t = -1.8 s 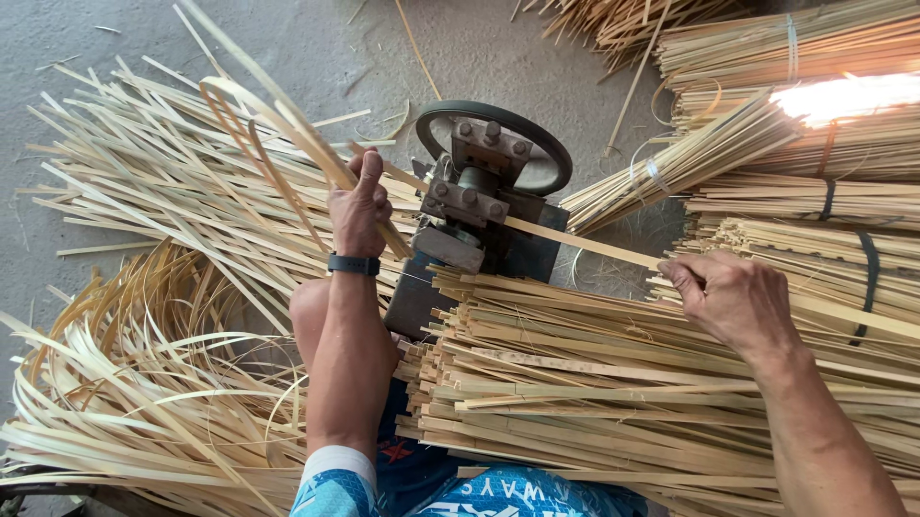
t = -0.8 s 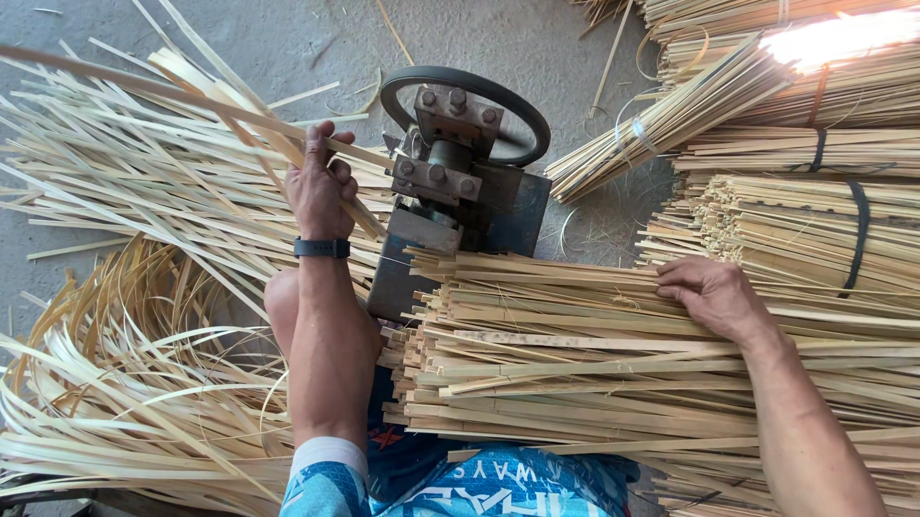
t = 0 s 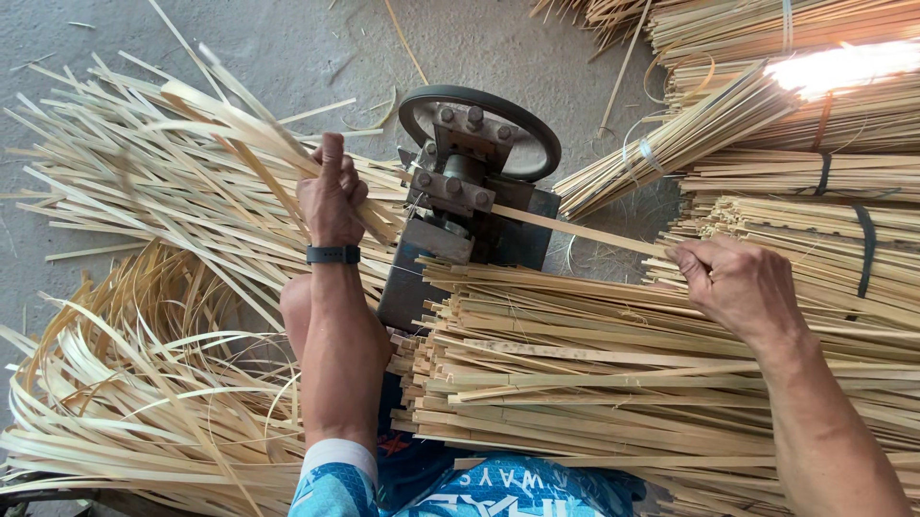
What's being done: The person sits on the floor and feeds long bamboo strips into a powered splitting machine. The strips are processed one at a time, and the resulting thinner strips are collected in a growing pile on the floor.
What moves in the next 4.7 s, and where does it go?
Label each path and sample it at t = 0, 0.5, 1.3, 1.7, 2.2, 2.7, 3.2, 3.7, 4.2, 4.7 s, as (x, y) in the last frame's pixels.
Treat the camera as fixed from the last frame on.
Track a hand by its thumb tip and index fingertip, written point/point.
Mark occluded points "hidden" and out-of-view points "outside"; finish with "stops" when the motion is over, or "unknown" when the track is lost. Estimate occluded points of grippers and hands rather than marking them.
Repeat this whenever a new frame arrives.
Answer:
bunch of thin split bamboo strips: (273, 141) (293, 140) (257, 140) (251, 136) (286, 131) (284, 131) (224, 132) (256, 130) (291, 123) (289, 124)
long flat bamboo strip: (661, 251) (407, 179) hidden hidden hidden hidden hidden hidden hidden hidden
long flat bamboo strip: hidden hidden (700, 287) (698, 257) (593, 236) (284, 136) hidden hidden hidden hidden
long flat bamboo strip: hidden hidden hidden hidden hidden hidden hidden (693, 257) (516, 213) (278, 117)
left hand: (327, 139)/(337, 148) (337, 140)/(353, 140) (277, 141)/(309, 141) (294, 137)/(316, 143) (352, 140)/(361, 150) (342, 140)/(360, 142) (265, 139)/(302, 137) (313, 137)/(326, 144) (343, 136)/(363, 143) (342, 135)/(360, 138)
right hand: (676, 261)/(679, 259) (695, 275)/(716, 274) (718, 284)/(714, 285) (710, 261)/(715, 262) (678, 261)/(694, 267) (676, 308)/(677, 301) (706, 316)/(702, 304) (705, 268)/(715, 265) (693, 269)/(717, 270) (671, 296)/(670, 285)

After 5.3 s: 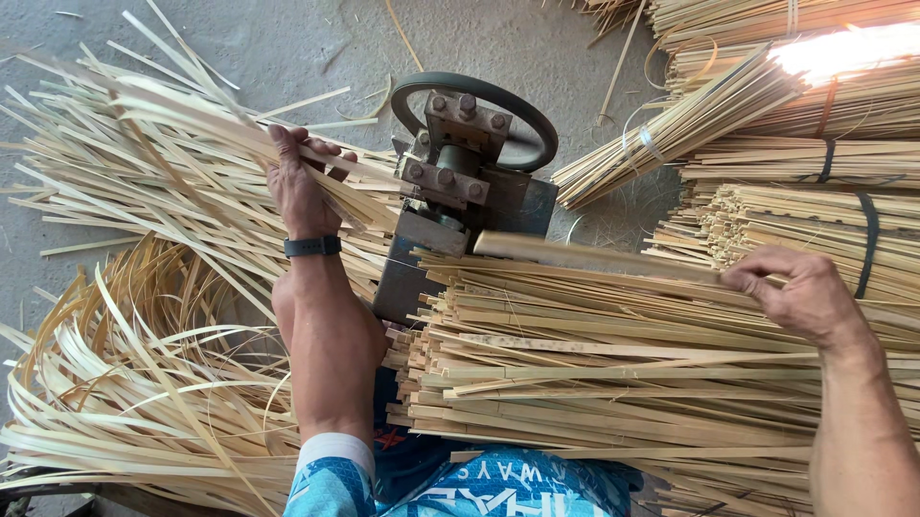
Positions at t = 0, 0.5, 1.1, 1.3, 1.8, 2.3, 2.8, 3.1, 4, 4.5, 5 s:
bunch of thin split bamboo strips: (237, 132) (254, 126) (279, 124) (279, 122) (274, 122) (237, 124) (277, 124) (276, 125) (241, 124) (249, 118) (266, 117)
long flat bamboo strip: (690, 274) (706, 238) (542, 215) (385, 163) (169, 96) hidden hidden hidden hidden hidden hidden
long flat bamboo strip: hidden hidden hidden hidden hidden (703, 245) (589, 225) (379, 162) hidden hidden hidden
long flat bamboo strip: hidden hidden hidden hidden hidden hidden hidden hidden hidden (700, 252) (624, 234)
left hand: (275, 131)/(304, 137) (302, 130)/(327, 131) (333, 131)/(354, 135) (333, 132)/(355, 136) (322, 131)/(344, 133) (275, 132)/(305, 140) (341, 133)/(353, 139) (330, 132)/(346, 137) (283, 131)/(307, 132) (291, 129)/(319, 131) (340, 135)/(343, 136)
right hand: (723, 283)/(722, 279) (754, 246)/(755, 249) (691, 256)/(705, 259) (696, 258)/(714, 263) (675, 297)/(675, 293) (742, 259)/(744, 256) (679, 254)/(696, 259) (688, 253)/(720, 279) (701, 303)/(705, 291) (742, 271)/(734, 260) (671, 255)/(674, 257)

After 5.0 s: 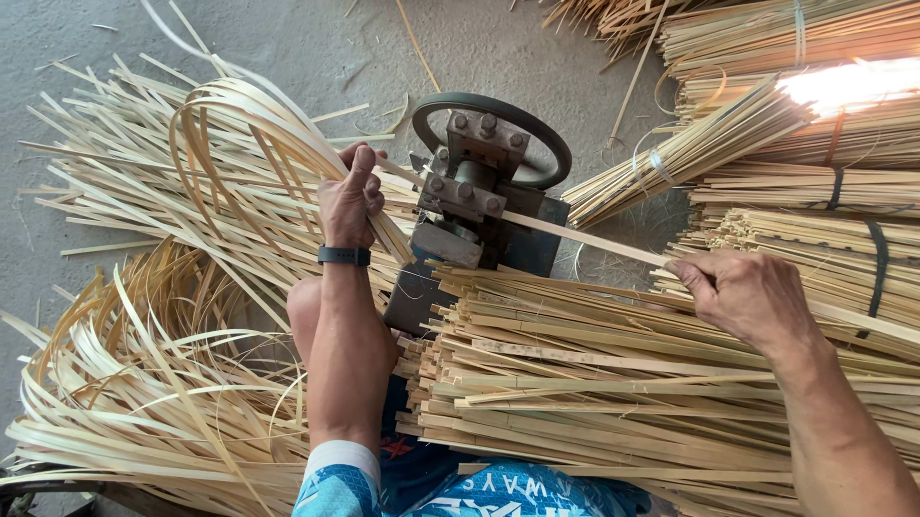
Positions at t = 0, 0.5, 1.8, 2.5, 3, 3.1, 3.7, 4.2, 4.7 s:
bunch of thin split bamboo strips: (290, 129) (299, 136) (276, 130) (290, 127) (300, 135) (300, 132) (261, 136) (266, 128) (283, 133)
long flat bamboo strip: (632, 253) (399, 174) hidden hidden hidden hidden hidden hidden hidden
long flat bamboo strip: hidden hidden (701, 269) (633, 247) (376, 165) (338, 151) hidden hidden hidden
long flat bamboo strip: hidden hidden hidden hidden hidden hidden (703, 246) (712, 262) (706, 273)
left hand: (360, 149)/(362, 149) (352, 145)/(369, 151) (314, 142)/(338, 157) (364, 149)/(363, 148) (349, 145)/(364, 150) (348, 144)/(364, 149) (294, 145)/(323, 150) (303, 145)/(326, 150) (349, 151)/(344, 148)
right hand: (679, 275)/(682, 276) (701, 274)/(724, 289) (775, 295)/(792, 291) (723, 283)/(735, 280) (704, 291)/(720, 290) (676, 294)/(684, 284) (784, 285)/(778, 281) (812, 284)/(825, 274) (734, 293)/(745, 281)

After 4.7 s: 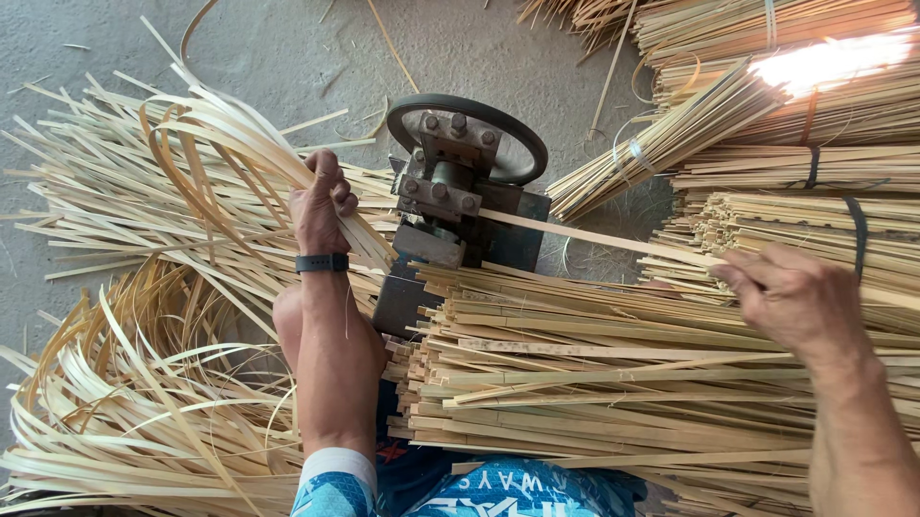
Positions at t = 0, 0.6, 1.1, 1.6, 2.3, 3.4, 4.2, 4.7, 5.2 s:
bunch of thin split bamboo strips: (259, 141) (281, 141) (272, 143) (218, 139) (227, 150) (267, 143) (233, 146) (256, 144) (267, 145)
long flat bamboo strip: (690, 258) (567, 234) (144, 251) (126, 174) hidden hidden hidden hidden hidden
long flat bamboo strip: hidden hidden hidden hidden (691, 256) (287, 140) hidden hidden hidden
long flat bamboo strip: hidden hidden hidden hidden hidden hidden (701, 266) (680, 256) (385, 179)
left hand: (327, 155)/(323, 152) (340, 153)/(355, 160) (312, 149)/(327, 151) (235, 156)/(274, 155) (268, 154)/(290, 159) (317, 145)/(326, 152) (276, 153)/(299, 161) (332, 157)/(331, 153) (330, 147)/(333, 156)
right hand: (717, 277)/(728, 264) (699, 262)/(724, 279) (645, 295)/(645, 286) (649, 306)/(649, 296) (720, 273)/(736, 263) (640, 286)/(639, 272) (787, 288)/(806, 273) (697, 278)/(716, 263) (698, 266)/(725, 267)

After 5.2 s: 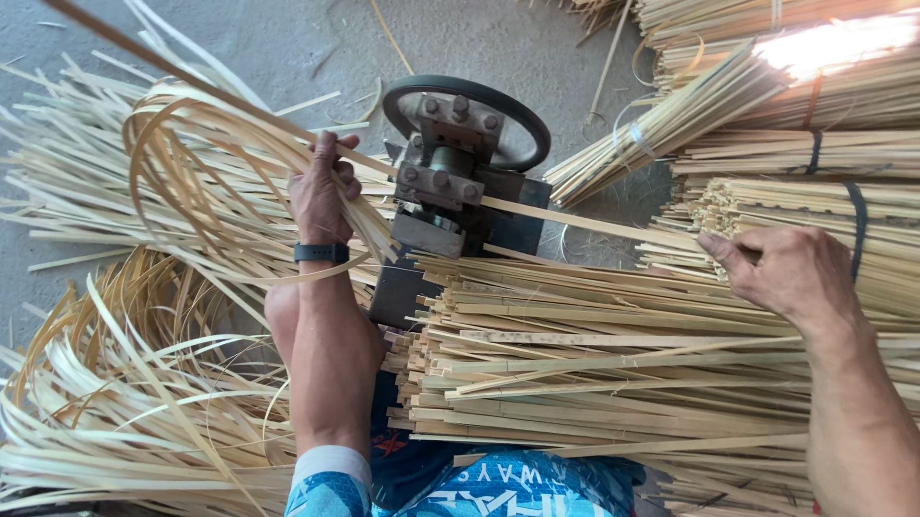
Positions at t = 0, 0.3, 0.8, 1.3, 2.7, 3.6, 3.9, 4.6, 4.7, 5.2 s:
bunch of thin split bamboo strips: (259, 132) (261, 125) (244, 128) (206, 129) (246, 126) (218, 130) (234, 128) (247, 117) (246, 115) (230, 127)
long flat bamboo strip: (381, 167) (294, 134) (208, 120) hidden hidden hidden hidden hidden hidden hidden
long flat bamboo strip: hidden hidden (715, 250) (699, 235) (225, 121) hidden hidden hidden hidden hidden
long flat bamboo strip: hidden hidden hidden hidden hidden (704, 230) (664, 244) (375, 165) (295, 132) (169, 102)
left hand: (324, 134)/(328, 144) (318, 131)/(326, 137) (282, 130)/(306, 137) (244, 138)/(275, 140) (284, 128)/(301, 132) (263, 139)/(287, 142) (298, 137)/(301, 140) (316, 132)/(327, 136) (316, 133)/(328, 137) (293, 131)/(314, 136)
right hand: (698, 254)/(724, 254) (654, 279)/(655, 271) (772, 266)/(763, 268) (747, 257)/(760, 253) (679, 328)/(679, 309) (755, 255)/(780, 233) (665, 257)/(683, 244) (678, 254)/(698, 250) (669, 284)/(679, 268) (697, 338)/(694, 327)

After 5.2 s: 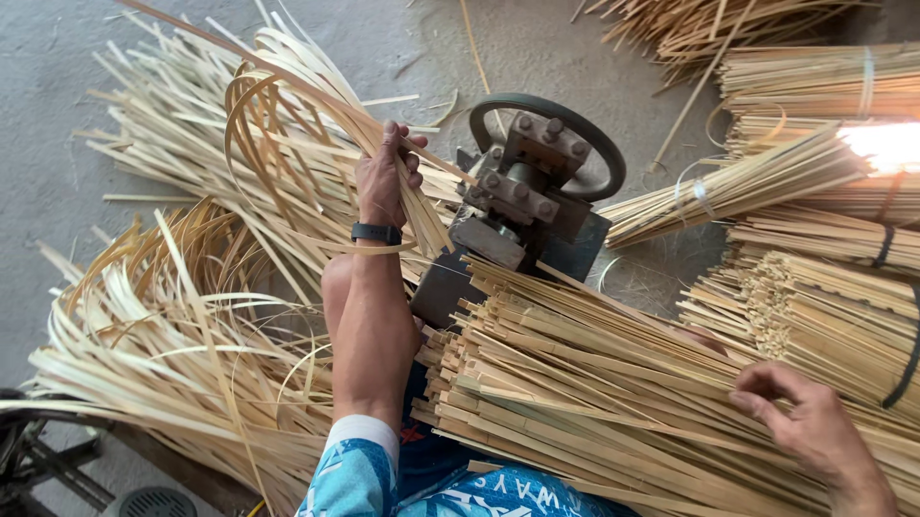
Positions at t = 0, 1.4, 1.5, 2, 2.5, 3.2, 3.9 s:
long flat bamboo strip: hidden (563, 230) (466, 179) hidden hidden hidden hidden
long flat bamboo strip: hidden hidden hidden hidden (758, 300) (751, 311) (722, 298)
left hand: (388, 124)/(404, 131) (408, 130)/(417, 139) (409, 130)/(418, 140) (397, 128)/(407, 136) (360, 123)/(376, 136) (393, 138)/(393, 139) (415, 147)/(409, 135)
right hand: (739, 405)/(737, 393) (735, 303)/(757, 316) (727, 304)/(742, 311) (717, 389)/(719, 380) (794, 340)/(807, 319) (790, 337)/(815, 325) (719, 315)/(733, 295)

